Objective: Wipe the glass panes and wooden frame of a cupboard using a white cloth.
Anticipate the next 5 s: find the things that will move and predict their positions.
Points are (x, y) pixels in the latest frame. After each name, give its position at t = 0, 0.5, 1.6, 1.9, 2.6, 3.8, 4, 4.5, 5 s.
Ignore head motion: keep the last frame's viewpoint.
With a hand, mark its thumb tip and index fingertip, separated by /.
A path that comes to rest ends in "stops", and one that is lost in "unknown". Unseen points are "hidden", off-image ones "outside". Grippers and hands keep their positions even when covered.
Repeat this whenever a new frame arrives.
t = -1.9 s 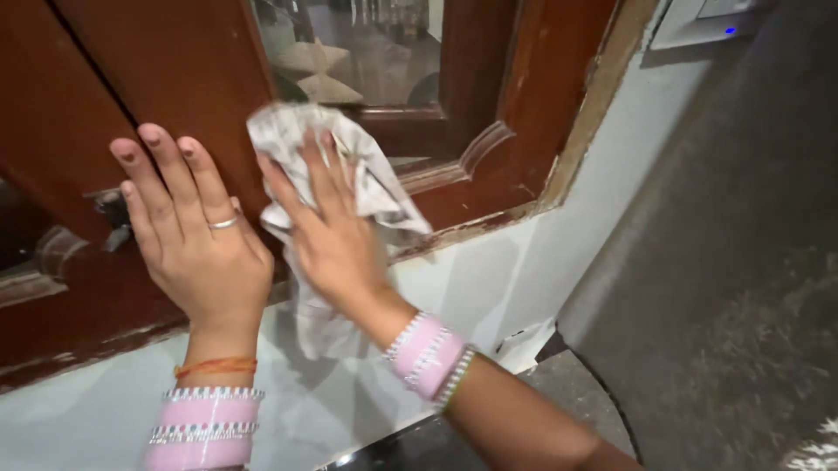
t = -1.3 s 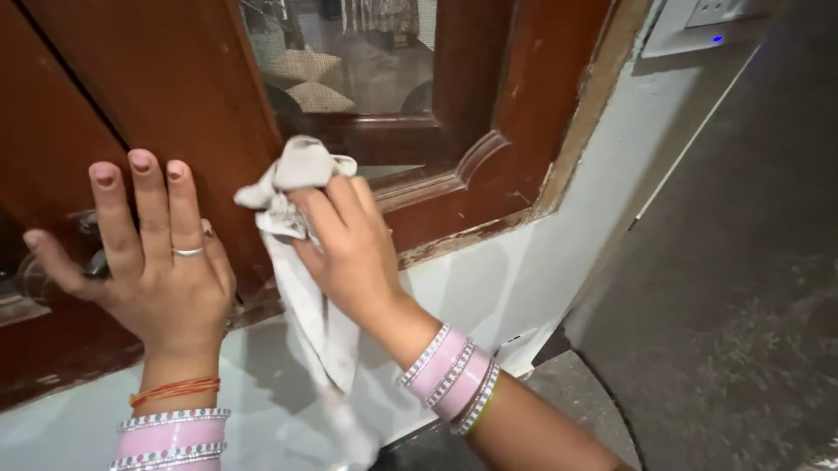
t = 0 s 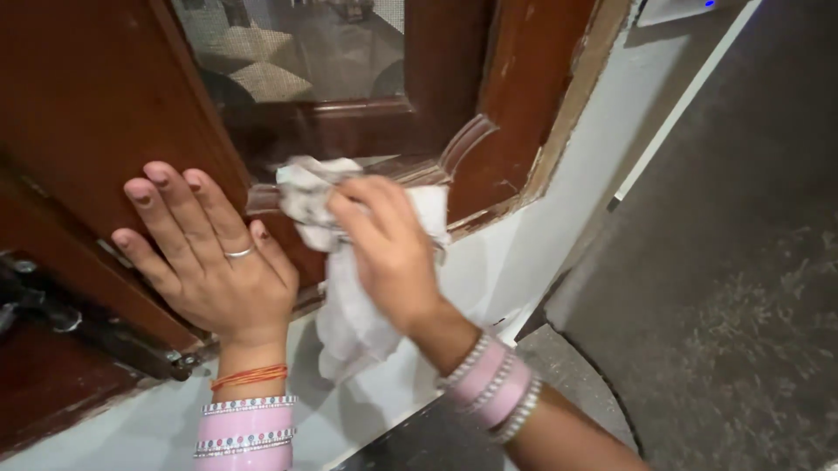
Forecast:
white cloth: (347, 255) (357, 263) (480, 208) (395, 277) (388, 271) (270, 307) (6, 223) (85, 302) outside
left hand: (250, 217)/(188, 170) (262, 228)/(184, 184) (303, 262)/(182, 209) (292, 251)/(183, 212) (273, 231)/(204, 184) (73, 316)/outside (75, 312)/outside (41, 383)/outside outside
right hand: (355, 229)/(334, 197) (343, 246)/(322, 224) (470, 177)/(453, 158) (389, 275)/(383, 266) (348, 274)/(334, 253) (230, 340)/(163, 328) (1, 300)/outside outside outside

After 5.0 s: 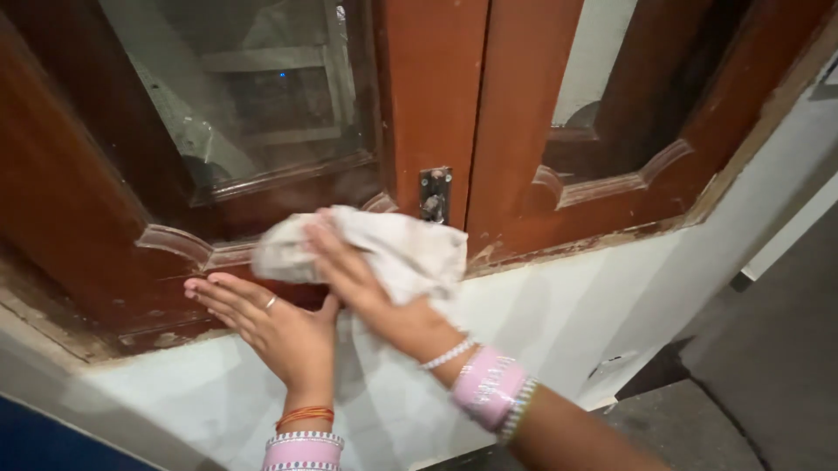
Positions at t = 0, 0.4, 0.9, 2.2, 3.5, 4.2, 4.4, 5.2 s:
white cloth: (386, 251) (320, 273) (328, 260) (219, 243) (461, 30) outside outside outside
left hand: (317, 281)/(215, 270) (309, 290)/(220, 276) (253, 287)/(107, 275) (200, 310)/(123, 284) (432, 178)/(377, 107) (544, 10)/outside outside outside
right hand: (340, 269)/(305, 241) (246, 286)/(225, 220) (275, 274)/(233, 234) (120, 277)/(63, 210) (372, 32)/outside outside unknown

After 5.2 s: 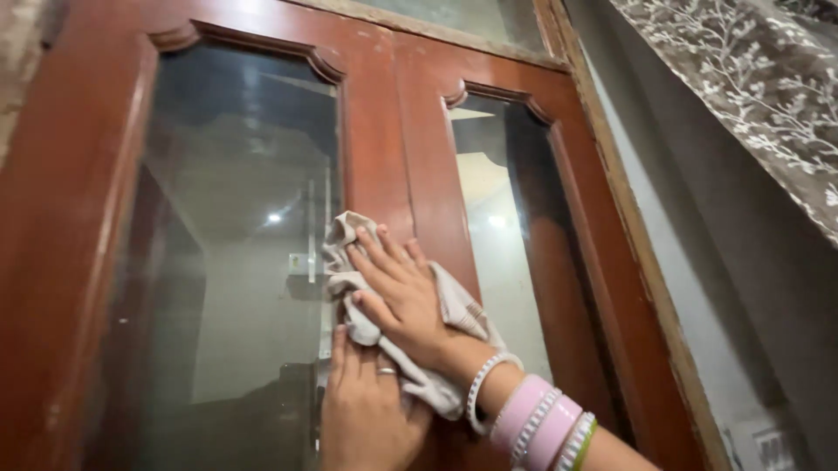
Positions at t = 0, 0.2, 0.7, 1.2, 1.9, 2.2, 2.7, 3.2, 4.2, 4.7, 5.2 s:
white cloth: (406, 321) (403, 287) (386, 206) (315, 71) (218, 35) outside outside outside (43, 212) (35, 107) (193, 122)
left hand: (427, 382)/(381, 322) (411, 360)/(377, 303) (350, 224)/(332, 175) (260, 153)/(205, 99) outside outside outside outside (56, 172)/outside (75, 162)/(18, 105) (228, 170)/(194, 120)
right hand: (362, 290)/(353, 245) (371, 228)/(363, 187) (352, 202)/(354, 160) (289, 54)/(300, 35) outside outside outside outside (10, 157)/(3, 101) (26, 43)/(29, 11) (216, 79)/(225, 56)

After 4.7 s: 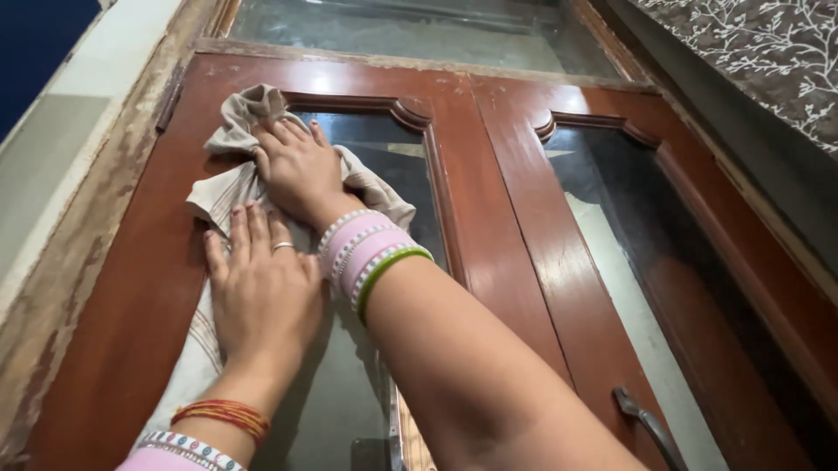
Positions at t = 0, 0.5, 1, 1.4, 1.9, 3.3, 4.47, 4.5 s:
white cloth: (268, 203) (388, 202) (394, 247) (380, 301) (290, 313) outside outside outside
left hand: (308, 251)/(268, 205) (430, 247)/(397, 201) (428, 307)/(395, 253) (408, 384)/(369, 314) (322, 385)/(280, 330) outside outside outside
right hand: (258, 150)/(260, 124) (402, 160)/(405, 137) (413, 208)/(433, 182) (407, 280)/(423, 235) (284, 292)/(284, 249) outside outside outside

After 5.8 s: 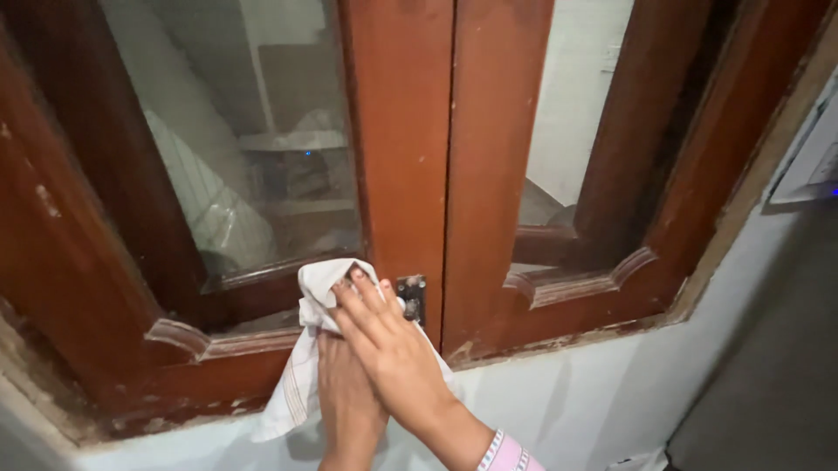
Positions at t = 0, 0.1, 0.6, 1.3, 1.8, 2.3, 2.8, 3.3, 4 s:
white cloth: (327, 327) (333, 324) (352, 69) (413, 84) (417, 66) outside (409, 84) (552, 57) (582, 3)
left hand: (393, 342)/(365, 299) (400, 331)/(379, 289) (419, 74)/(358, 1) (481, 91)/(453, 7) (481, 66)/outside outside (484, 89)/(479, 25) outside outside
right hand: (355, 344)/(336, 304) (354, 343)/(334, 306) (488, 177)/(506, 116) (466, 218)/(501, 159) (460, 230)/(492, 170) (449, 243)/(482, 184) (462, 238)/(485, 175) (576, 49)/outside outside

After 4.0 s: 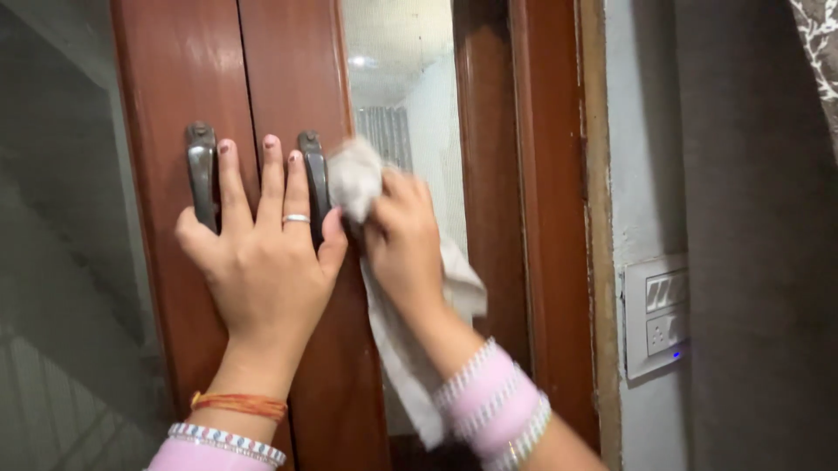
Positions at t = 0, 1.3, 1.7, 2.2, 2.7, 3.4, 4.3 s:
white cloth: (399, 281) (355, 261) (370, 284) (403, 332) (377, 227) (381, 224) (387, 215)
left hand: (332, 210)/(290, 162) (317, 254)/(311, 245) (327, 258)/(319, 244) (338, 246)/(316, 221) (337, 254)/(312, 245) (341, 254)/(315, 249) (331, 260)/(306, 253)
right hand: (374, 221)/(363, 203) (320, 120)/(336, 114) (339, 179)/(348, 172) (382, 234)/(394, 255) (333, 143)/(349, 135) (311, 112)/(331, 109) (292, 124)/(312, 112)

